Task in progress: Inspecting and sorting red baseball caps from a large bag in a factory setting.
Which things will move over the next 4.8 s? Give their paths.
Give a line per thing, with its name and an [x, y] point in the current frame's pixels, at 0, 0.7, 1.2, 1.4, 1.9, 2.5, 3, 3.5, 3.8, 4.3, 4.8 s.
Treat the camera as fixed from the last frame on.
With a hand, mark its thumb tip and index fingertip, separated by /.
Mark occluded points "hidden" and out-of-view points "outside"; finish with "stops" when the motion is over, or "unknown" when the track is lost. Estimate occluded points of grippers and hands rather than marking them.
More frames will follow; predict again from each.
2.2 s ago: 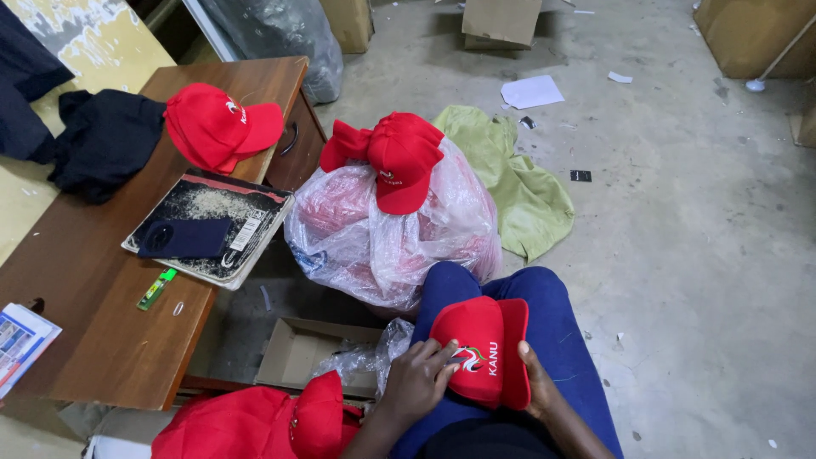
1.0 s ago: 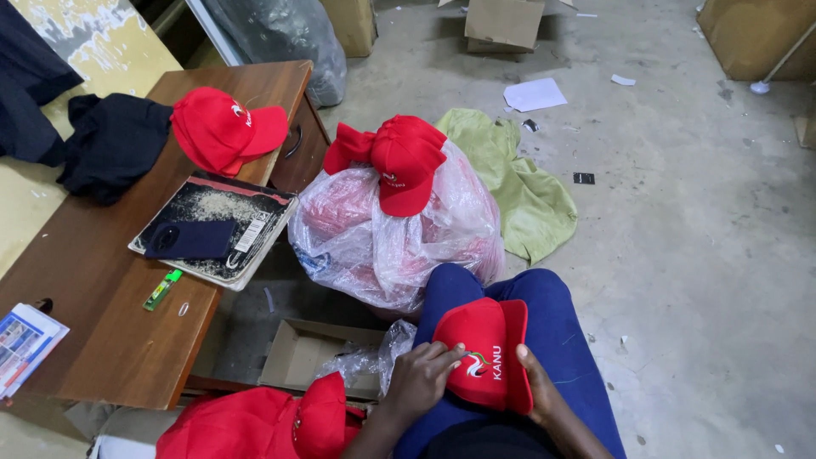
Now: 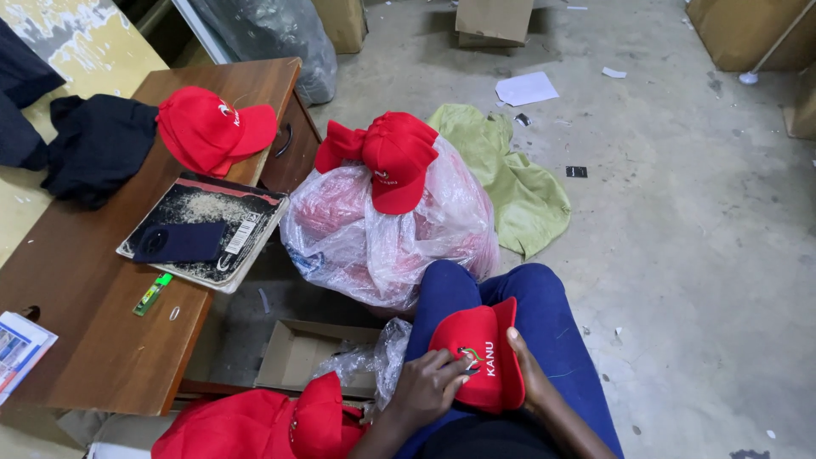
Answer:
right hand: [507, 327]/[474, 329] [506, 327]/[471, 328] [507, 329]/[472, 331] [508, 329]/[473, 332] [509, 330]/[474, 332] [500, 344]/[477, 334] [498, 345]/[479, 332] [496, 344]/[479, 334] [499, 343]/[478, 334] [499, 350]/[480, 331] [504, 336]/[476, 336]

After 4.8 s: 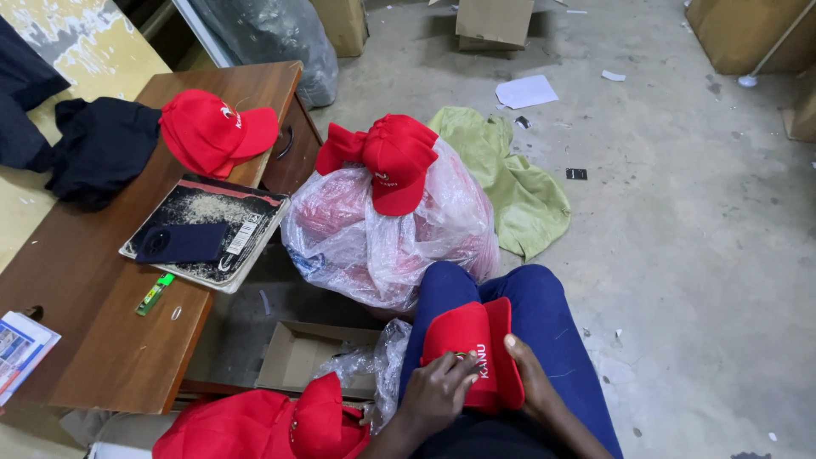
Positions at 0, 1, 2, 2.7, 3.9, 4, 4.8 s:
small thread snips: [469, 367] [476, 379] [479, 373] [477, 368] [477, 366] [476, 367] [436, 347]
left hand: [472, 377]/[479, 356] [476, 386]/[479, 365] [480, 384]/[483, 364] [474, 378]/[482, 363] [476, 379]/[486, 360] [480, 380]/[484, 360] [442, 357]/[444, 335]
right hand: [504, 337]/[476, 338] [511, 327]/[481, 325] [515, 325]/[487, 321] [518, 328]/[513, 321] [517, 328]/[490, 322] [515, 327]/[485, 323] [502, 331]/[467, 335]

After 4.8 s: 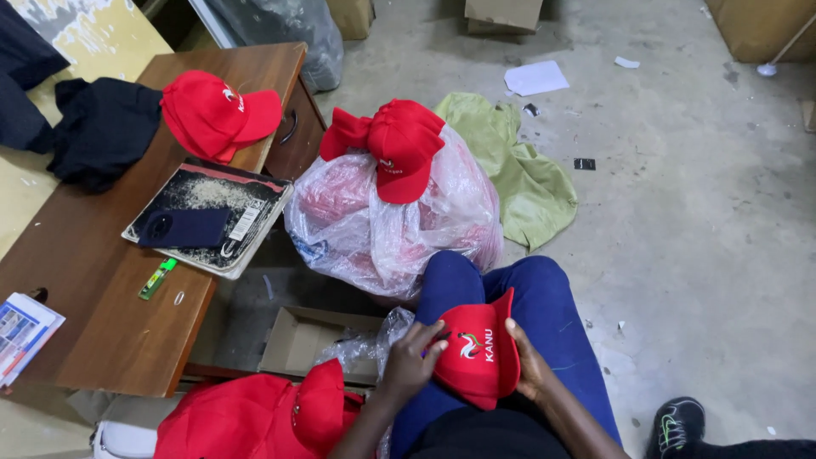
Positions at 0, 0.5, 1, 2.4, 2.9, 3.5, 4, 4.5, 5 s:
red KANU baseball cap: [477, 349] [475, 349] [480, 346] outside [285, 365] stops
stack of red caps: [405, 148] [405, 148] [405, 148] [405, 148] [405, 148] [405, 148] [393, 105] [416, 108] [415, 113]
folded red cap: [344, 133] [344, 133] [344, 133] [344, 133] [344, 133] [344, 133] [347, 100] [378, 33] [416, 116]
small thread snips: [440, 337] [449, 354] [453, 348] [222, 376] [308, 293] [369, 234] hidden hidden hidden
left hand: [446, 346]/[448, 325] [453, 360]/[454, 337] [450, 355]/[456, 336] [222, 384]/[222, 396] [268, 352]/[277, 352] [379, 226]/[381, 221] [352, 130]/[354, 127] [349, 126]/[355, 129] [379, 152]/[372, 147]
right hand: [507, 322]/[471, 325] [509, 325]/[473, 325] [510, 357]/[486, 321] [481, 364]/[466, 357] [466, 361]/[457, 358] [434, 242]/[433, 245] [412, 167]/[413, 165] [442, 101]/[450, 95] [431, 95]/[436, 111]

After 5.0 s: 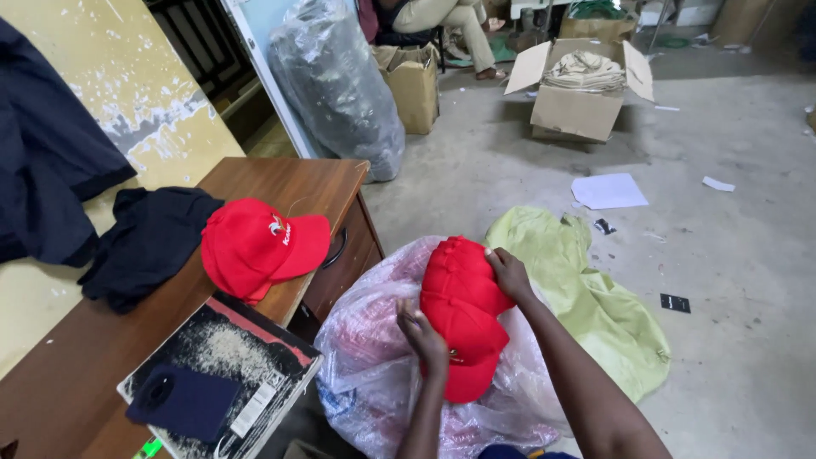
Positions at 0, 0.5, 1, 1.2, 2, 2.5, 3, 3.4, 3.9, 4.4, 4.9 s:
stack of red caps: [464, 306] [494, 453] outside outside outside outside outside outside hidden outside outside
left hand: [415, 312]/[407, 299] [431, 419]/[428, 400] outside outside outside outside outside outside outside outside outside
right hand: [486, 248]/[491, 266] [490, 342]/[493, 365] [531, 450]/outside outside outside outside outside outside outside outside outside

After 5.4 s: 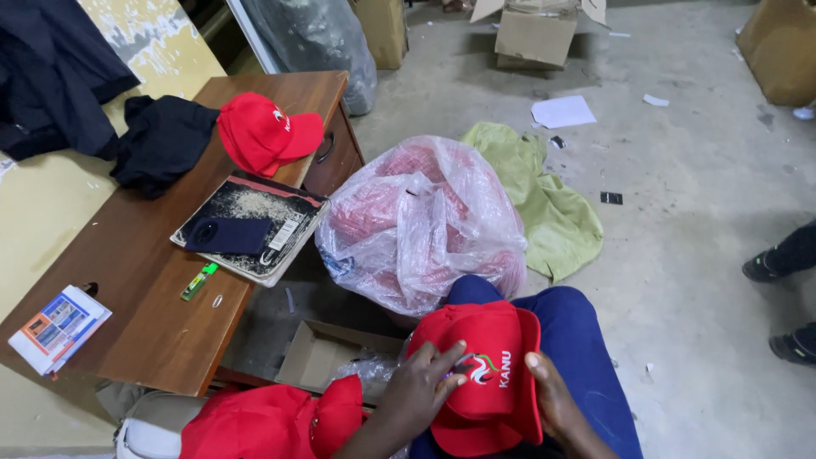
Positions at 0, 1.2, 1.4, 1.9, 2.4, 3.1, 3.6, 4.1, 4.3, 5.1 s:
small thread snips: [458, 368] [460, 366] [462, 366] [473, 378] [475, 377] [476, 376] [477, 372] [490, 395] [492, 394] [488, 384]
left hand: [460, 376]/[461, 342] [458, 377]/[465, 346] [457, 375]/[465, 348] [469, 386]/[474, 359] [476, 390]/[479, 364] [474, 384]/[480, 365] [470, 381]/[480, 363] [492, 401]/[491, 375] [495, 401]/[493, 373] [489, 395]/[491, 369]
right hand: [526, 353]/[489, 336] [539, 368]/[497, 343] [539, 372]/[498, 346] [547, 347]/[500, 332] [535, 349]/[492, 338] [531, 350]/[489, 341] [539, 348]/[495, 340] [540, 351]/[493, 347] [541, 346]/[499, 341] [541, 347]/[529, 337]

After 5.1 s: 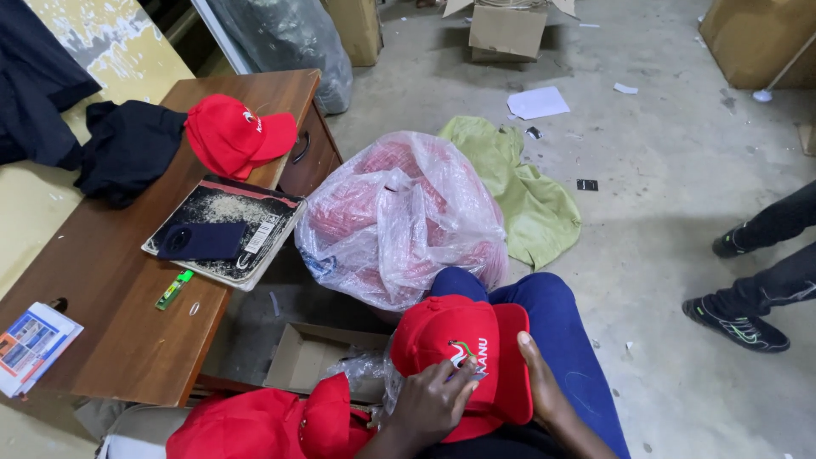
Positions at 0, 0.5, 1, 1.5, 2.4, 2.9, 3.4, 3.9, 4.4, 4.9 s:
right hand: [522, 336]/[511, 327] [522, 337]/[498, 328] [523, 342]/[508, 333] [509, 351]/[476, 340] [499, 372]/[476, 350] [504, 365]/[476, 344] [507, 353]/[476, 352] [508, 350]/[479, 345] stops

